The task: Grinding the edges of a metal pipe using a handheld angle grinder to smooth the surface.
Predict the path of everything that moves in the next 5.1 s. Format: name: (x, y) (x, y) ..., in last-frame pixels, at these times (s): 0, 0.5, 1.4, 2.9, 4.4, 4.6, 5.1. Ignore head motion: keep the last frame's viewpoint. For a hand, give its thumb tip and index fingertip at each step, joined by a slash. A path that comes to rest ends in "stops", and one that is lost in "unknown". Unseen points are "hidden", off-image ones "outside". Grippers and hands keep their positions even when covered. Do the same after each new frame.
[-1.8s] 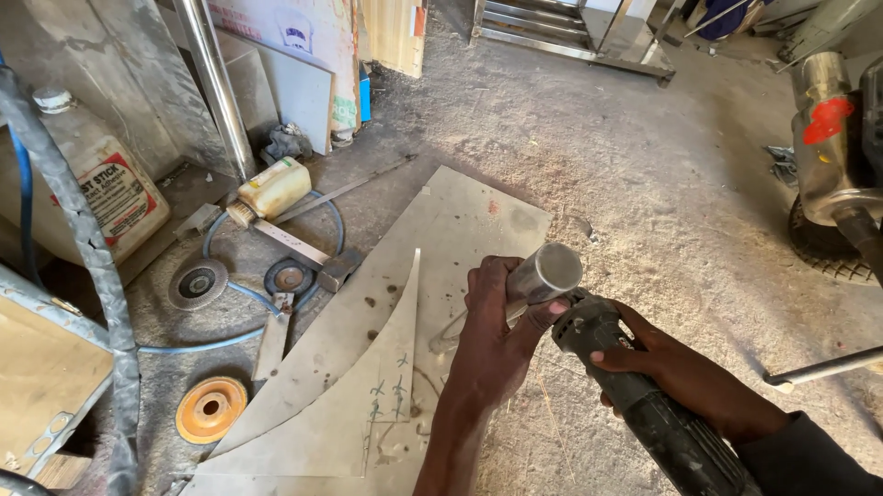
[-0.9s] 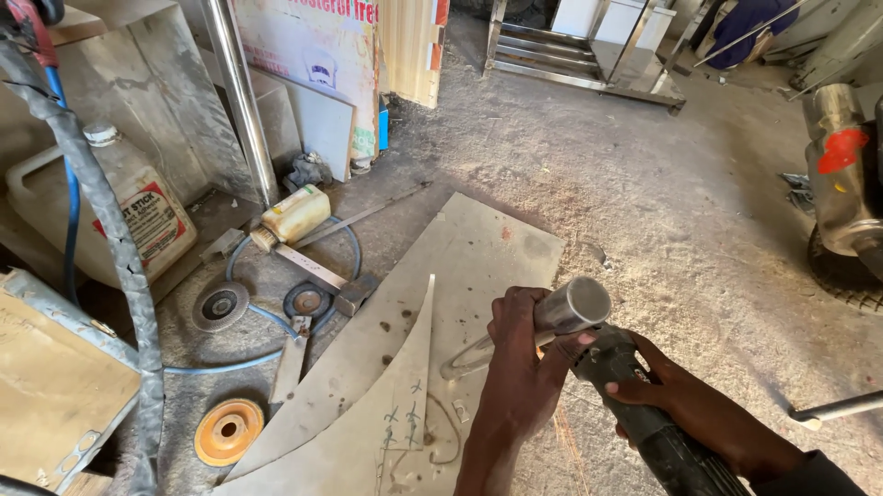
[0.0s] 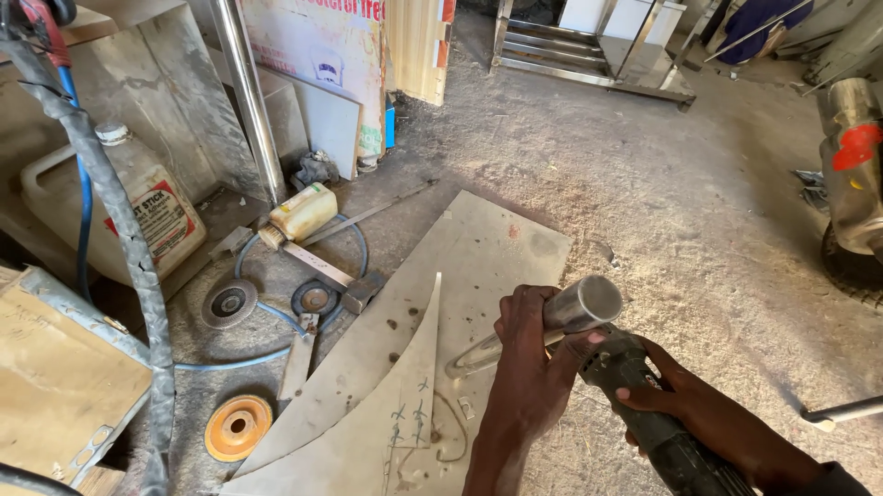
shiny steel pipe with welded tabs: (563, 311) (514, 289) (518, 289) (533, 302) (528, 310) (516, 301) (362, 327)
black handheld angle grinder: (651, 419) (638, 423) (637, 407) (629, 402) (622, 403) (617, 402) (574, 449)
left hand: (595, 327)/(572, 314) (542, 303)/(523, 282) (546, 303)/(532, 283) (566, 317)/(549, 299) (560, 327)/(540, 310) (543, 318)/(529, 291) (400, 303)/(385, 315)
right hand: (617, 390)/(611, 340) (609, 411)/(617, 342) (605, 387)/(618, 327) (601, 380)/(595, 329) (591, 376)/(591, 330) (586, 377)/(589, 327) (572, 446)/(573, 394)

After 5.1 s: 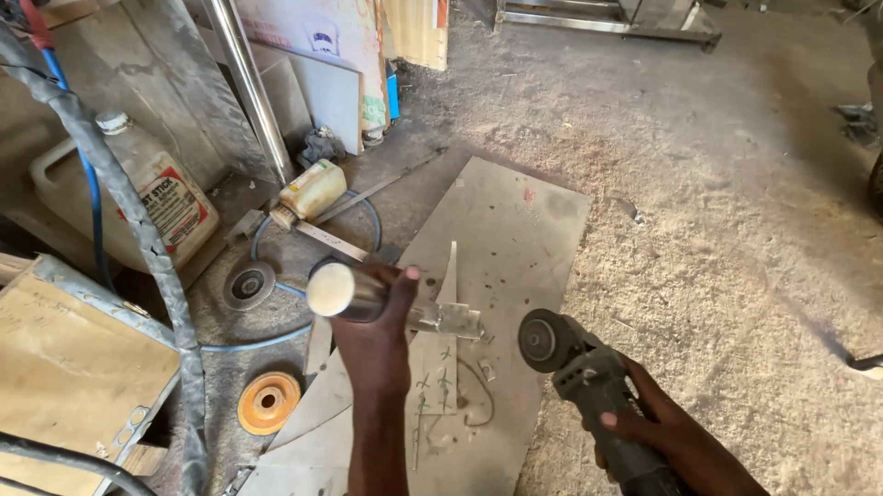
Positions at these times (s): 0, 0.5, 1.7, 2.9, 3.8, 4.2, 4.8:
shiny steel pipe with welded tabs: (375, 298) (371, 307) (540, 324) (565, 332) (565, 333) (563, 334) (553, 333)
black handheld angle grinder: (607, 411) (558, 409) (641, 446) (656, 440) (653, 433) (651, 433) (642, 421)
left hand: (413, 270)/(398, 284) (417, 292)/(398, 307) (614, 357)/(549, 305) (612, 371)/(569, 314) (612, 372)/(575, 314) (614, 371)/(573, 316) (601, 369)/(566, 315)
right hand: (605, 408)/(602, 356) (550, 398)/(557, 345) (620, 443)/(632, 380) (633, 428)/(652, 349) (618, 425)/(636, 344) (614, 427)/(631, 345) (600, 426)/(615, 342)

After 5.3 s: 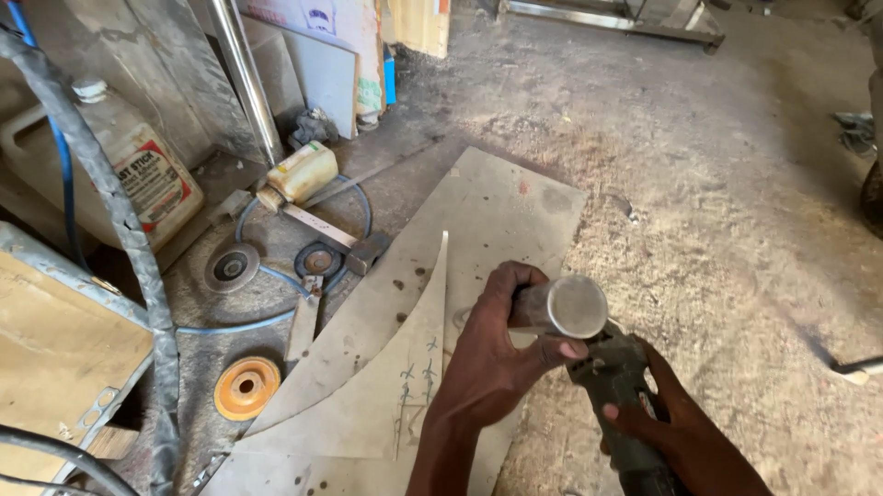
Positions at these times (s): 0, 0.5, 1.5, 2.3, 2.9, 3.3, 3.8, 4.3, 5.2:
shiny steel pipe with welded tabs: (534, 306) (537, 308) (517, 306) (530, 312) (535, 314) (518, 306) (417, 300) (403, 298) (377, 304)
black handheld angle grinder: (622, 412) (629, 396) (611, 419) (616, 414) (617, 398) (600, 440) (576, 411) (549, 410) (536, 418)
left hand: (582, 341)/(551, 294) (582, 341)/(552, 295) (558, 340)/(534, 290) (577, 347)/(546, 299) (582, 347)/(550, 300) (562, 339)/(535, 295) (375, 325)/(437, 291) (361, 321)/(419, 284) (319, 328)/(385, 288)
right hand: (581, 402)/(602, 323) (588, 401)/(609, 322) (583, 426)/(604, 349) (577, 423)/(596, 347) (567, 408)/(587, 335) (595, 453)/(610, 383) (567, 408)/(564, 351) (540, 403)/(540, 350) (531, 406)/(528, 366)

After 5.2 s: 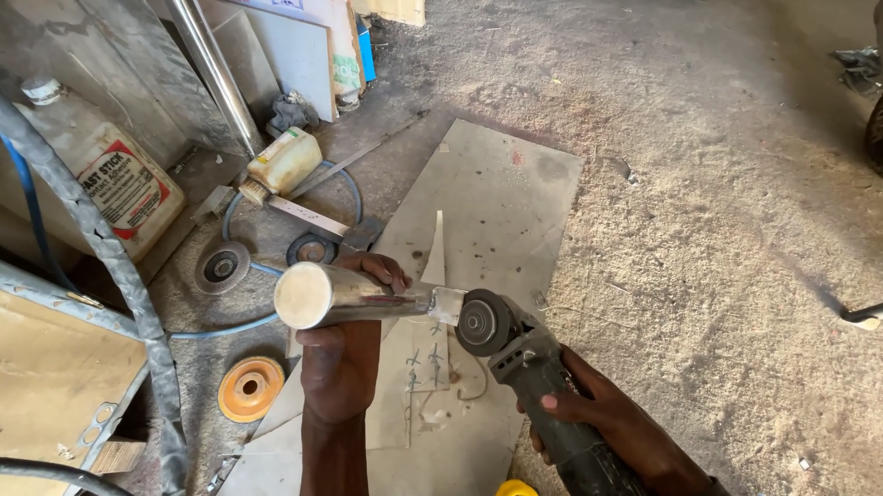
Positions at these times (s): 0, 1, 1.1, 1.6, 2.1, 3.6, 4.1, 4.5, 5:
shiny steel pipe with welded tabs: (370, 299) (445, 290) (462, 283) (459, 268) (465, 234) (540, 268) (510, 254) (495, 248) (507, 250)
black handheld angle grinder: (552, 400) (610, 379) (610, 366) (594, 403) (619, 408) (611, 426) (606, 414) stops
left hand: (306, 334)/(378, 280) (449, 323)/(482, 285) (473, 316)/(495, 279) (469, 303)/(487, 260) (510, 237)/(477, 193) (609, 291)/(538, 255) (567, 270)/(518, 233) (550, 262)/(502, 235) (564, 263)/(509, 237)
right hand: (546, 388)/(539, 345) (578, 387)/(615, 289) (586, 389)/(618, 282) (591, 444)/(590, 355) (602, 395)/(608, 335) (593, 424)/(608, 346) (594, 420)/(606, 347) (593, 414)/(608, 343) (595, 409)/(611, 341)

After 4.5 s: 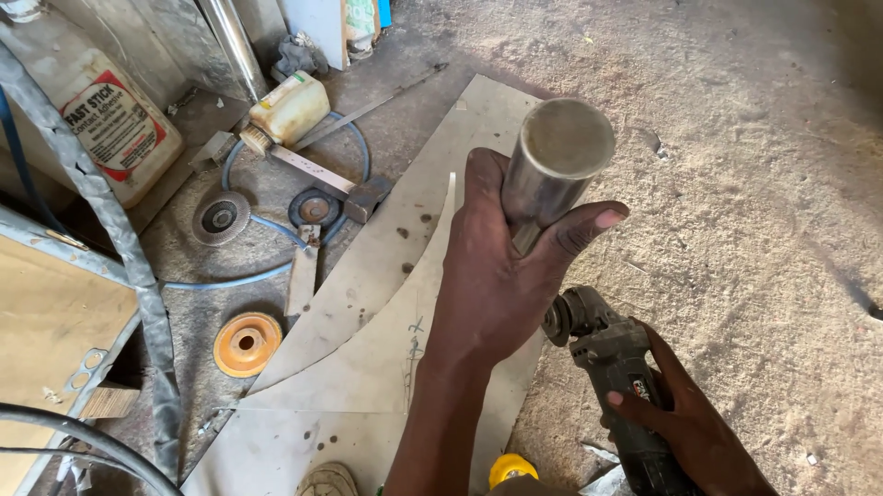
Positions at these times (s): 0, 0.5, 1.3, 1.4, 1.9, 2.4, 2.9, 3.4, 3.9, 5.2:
shiny steel pipe with welded tabs: (533, 200) (547, 203) (539, 202) (541, 201) (524, 201) (341, 272) (350, 295) (354, 294) (363, 298) (490, 318)
black handheld angle grinder: (624, 390) (624, 389) (620, 384) (622, 382) (612, 376) (578, 407) (561, 381) (556, 385) (543, 413) (637, 399)
left hand: (609, 217)/(539, 186) (626, 220)/(546, 190) (613, 215)/(542, 188) (610, 222)/(544, 187) (595, 216)/(532, 178) (284, 214)/(269, 227) (284, 281)/(264, 278) (291, 279)/(272, 278) (303, 284)/(281, 283) (651, 478)/(636, 462)
right hand: (610, 396)/(630, 321) (613, 391)/(635, 320) (593, 382)/(614, 310) (593, 382)/(611, 309) (584, 382)/(602, 306) (569, 405)/(582, 337) (548, 371)/(545, 304) (542, 376)/(542, 311) (530, 416)/(534, 346) (663, 377)/(615, 354)

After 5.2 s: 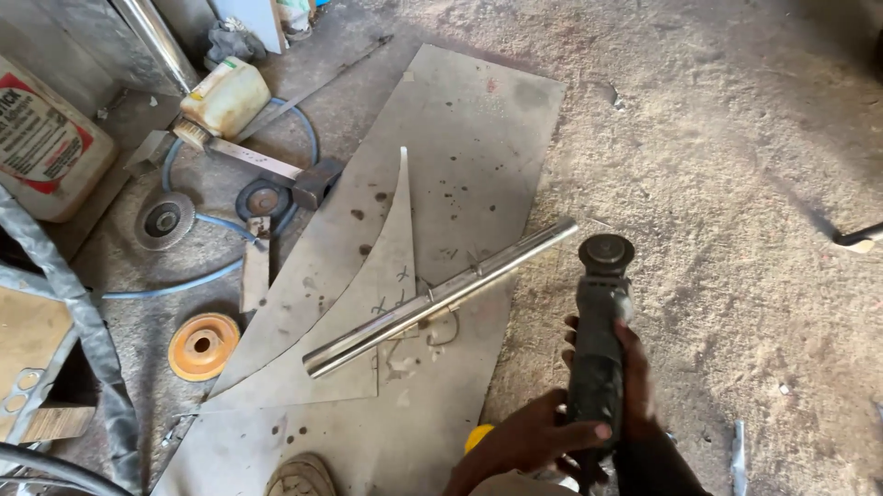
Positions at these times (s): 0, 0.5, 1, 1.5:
black handheld angle grinder: (597, 351) (548, 330) (549, 325) (544, 323)
left hand: (610, 427)/(602, 415) (557, 423)/(528, 341) (554, 433)/(522, 374) (531, 402)/(526, 372)
right hand: (622, 325)/(577, 311) (533, 336)/(538, 318) (532, 354)/(549, 350) (524, 360)/(551, 349)

